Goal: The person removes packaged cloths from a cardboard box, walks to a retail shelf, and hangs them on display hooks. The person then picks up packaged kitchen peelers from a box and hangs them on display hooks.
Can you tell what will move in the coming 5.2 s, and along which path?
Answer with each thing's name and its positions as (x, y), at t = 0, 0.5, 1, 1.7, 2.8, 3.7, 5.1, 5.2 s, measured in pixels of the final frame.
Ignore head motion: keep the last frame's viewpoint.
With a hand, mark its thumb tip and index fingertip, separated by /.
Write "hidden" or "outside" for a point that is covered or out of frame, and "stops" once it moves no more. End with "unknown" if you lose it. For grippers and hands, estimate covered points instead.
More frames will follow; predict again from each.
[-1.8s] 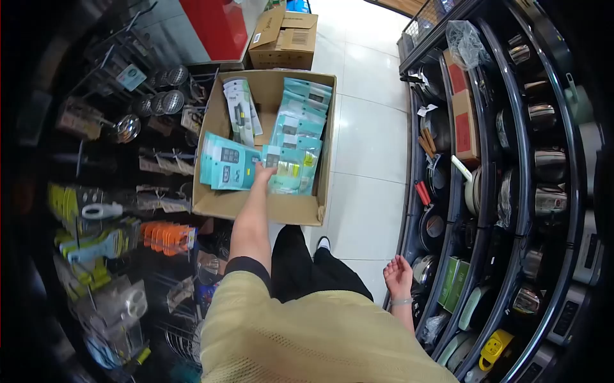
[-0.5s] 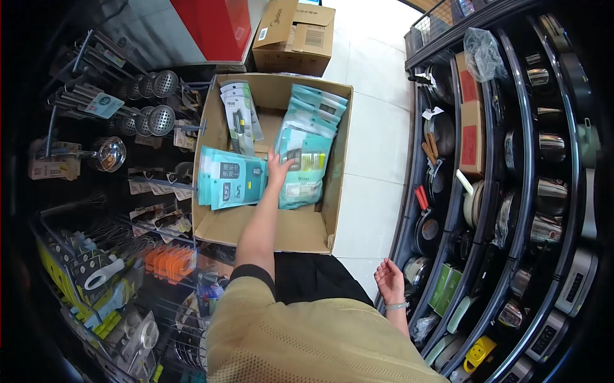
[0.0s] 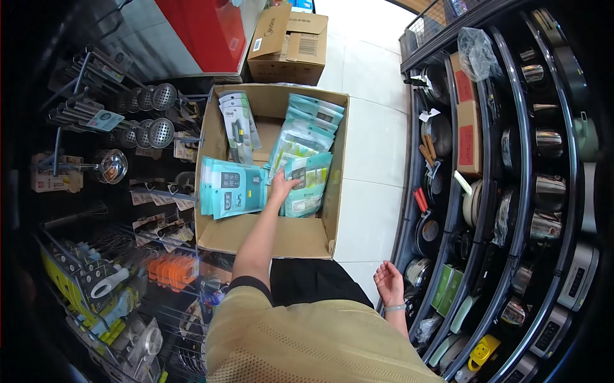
bunch of teal packets with yellow-green contents: (307, 184) (305, 174) (303, 182) (379, 245) (398, 245) (357, 295) outside outside
teal packet with grey contents: hidden hidden hidden (320, 205) (306, 179) (298, 336) outside outside
left hand: (299, 180)/(292, 168) (297, 170)/(284, 152) (293, 177)/(289, 170) (359, 243)/(356, 231) (306, 186)/(307, 178) (291, 358)/(286, 355) outside outside
right hand: (389, 264)/(386, 262) (387, 264)/(384, 263) (382, 253)/(378, 252) (381, 265)/(393, 211) (410, 254)/(416, 236) (375, 285)/(347, 261) outside outside

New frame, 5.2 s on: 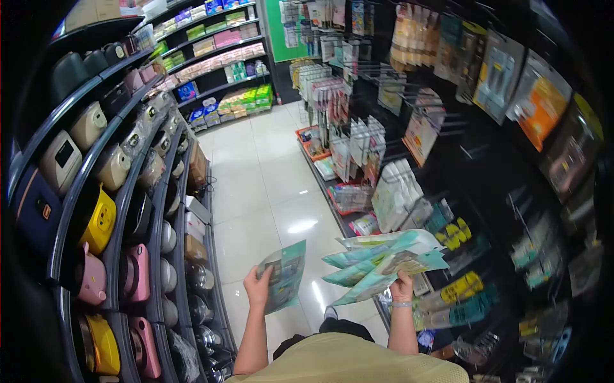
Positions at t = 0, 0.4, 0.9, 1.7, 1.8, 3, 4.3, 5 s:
bunch of teal packets with yellow-green contents: (386, 262) (343, 212) (345, 165) (339, 130) (342, 132) (354, 127) (344, 127) (344, 130)
teal packet with grey contents: (282, 277) (272, 200) (295, 117) (337, 74) (339, 74) (369, 66) stops
white translucent packet: hidden hidden hidden hidden hidden (349, 79) (319, 51) (327, 53)
left hand: (269, 268)/(269, 269) (262, 205)/(261, 206) (290, 114)/(291, 116) (336, 68)/(338, 70) (337, 69)/(339, 71) (362, 90)/(365, 92) (335, 67)/(334, 69) (341, 68)/(340, 71)
right hand: (398, 273)/(402, 259) (355, 214)/(358, 202) (352, 168)/(360, 160) (347, 133)/(355, 128) (350, 133)/(357, 129) (358, 131)/(364, 132) (347, 131)/(356, 131) (348, 134)/(356, 135)

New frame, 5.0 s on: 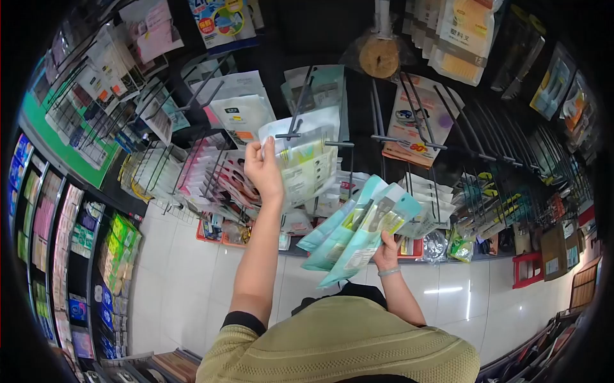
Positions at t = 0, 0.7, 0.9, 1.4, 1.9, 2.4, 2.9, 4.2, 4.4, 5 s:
white translucent packet: (302, 156) (327, 104) (321, 113) (321, 113) (321, 113) (321, 113) hidden hidden hidden hidden
teal packet with pinkish contents: (331, 218) (340, 212) (338, 213) (330, 199) (315, 193) (302, 172) (316, 126) (312, 108) (312, 108) hidden
teal packet with yellow-green contents: hidden hidden hidden hidden (328, 219) (333, 222) (340, 218) (301, 181) (297, 174) (314, 127)
left hand: (269, 141)/(269, 148) (306, 131)/(297, 128) (346, 185)/(343, 178) (311, 194)/(311, 195) (291, 164)/(291, 162) (271, 145)/(271, 144) (288, 109)/(291, 116) (267, 153)/(272, 151) (265, 147)/(269, 144) (287, 112)/(289, 115)
right hand: (383, 233)/(380, 218) (392, 224)/(387, 213) (386, 223)/(377, 213) (369, 226)/(365, 213) (374, 227)/(372, 214) (377, 229)/(373, 217) (384, 227)/(379, 215) (369, 226)/(363, 214) (371, 227)/(365, 216) (379, 226)/(374, 215)

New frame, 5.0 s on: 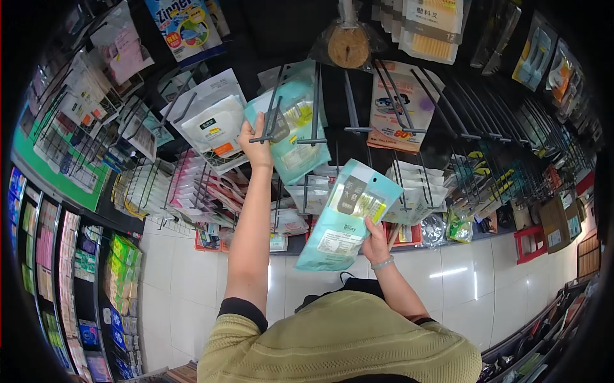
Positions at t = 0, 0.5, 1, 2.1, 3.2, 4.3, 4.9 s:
bunch of teal packets with yellow-green contents: (346, 216) (316, 220) (285, 182) (292, 128) (306, 135) stops
left hand: (262, 115)/(264, 117) (297, 185)/(295, 182) (253, 148)/(252, 148) (262, 106)/(251, 105) (429, 267)/(431, 252) (539, 251)/(537, 252) (563, 219)/(562, 219)
right hand: (368, 218)/(363, 207) (333, 221)/(328, 213) (310, 146)/(302, 156) (350, 182)/(361, 167) (476, 310)/(477, 306) (522, 310)/(520, 311) (549, 294)/(546, 295)

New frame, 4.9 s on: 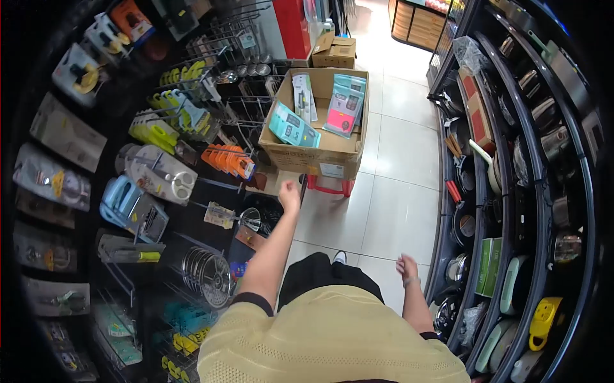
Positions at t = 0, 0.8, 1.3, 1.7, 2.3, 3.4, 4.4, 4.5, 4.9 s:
stack of teal towel packages: (293, 127) (293, 123) (304, 120) (329, 87) (345, 113) outside outside outside outside
left hand: (293, 182)/(293, 182) (287, 130)/(274, 132) (293, 125)/(289, 127) (317, 97)/(314, 94) (326, 104)/(322, 96) outside outside outside outside
right hand: (403, 256)/(401, 255) (413, 220)/(412, 223) (406, 182)/(405, 184) (372, 112)/(374, 96) (357, 124)/(341, 112) (299, 376)/(293, 376) outside outside outside

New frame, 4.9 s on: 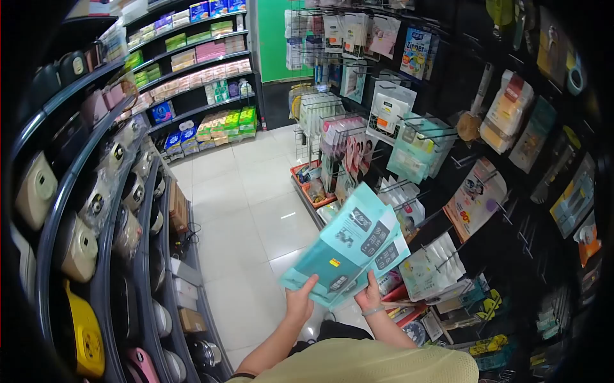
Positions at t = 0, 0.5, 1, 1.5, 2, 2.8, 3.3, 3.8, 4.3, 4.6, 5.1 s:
stack of teal towel packages: (369, 263) (337, 195) (337, 167) (332, 154) (339, 158) (349, 147) (344, 143) (342, 136) (327, 122) (307, 104) (305, 103)
teal towel package: (341, 245) (286, 139) (292, 117) (320, 108) (336, 104) (306, 77) (321, 78) (340, 80) (345, 76) stops
left hand: (315, 277)/(306, 263) (267, 161)/(267, 160) (275, 128)/(279, 129) (295, 109)/(302, 113) (309, 106)/(316, 108) (293, 82)/(297, 83) (308, 81)/(312, 82) (328, 84)/(332, 87) (294, 90)/(301, 94) (284, 98)/(285, 97) (285, 100)/(286, 99)
right hand: (367, 271)/(362, 263) (345, 204)/(336, 199) (340, 173)/(333, 169) (327, 159)/(331, 156) (334, 161)/(340, 158) (338, 153)/(343, 150) (343, 148)/(350, 146) (339, 142)/(346, 141) (322, 128)/(327, 128) (305, 115)/(310, 117) (303, 112)/(309, 116)

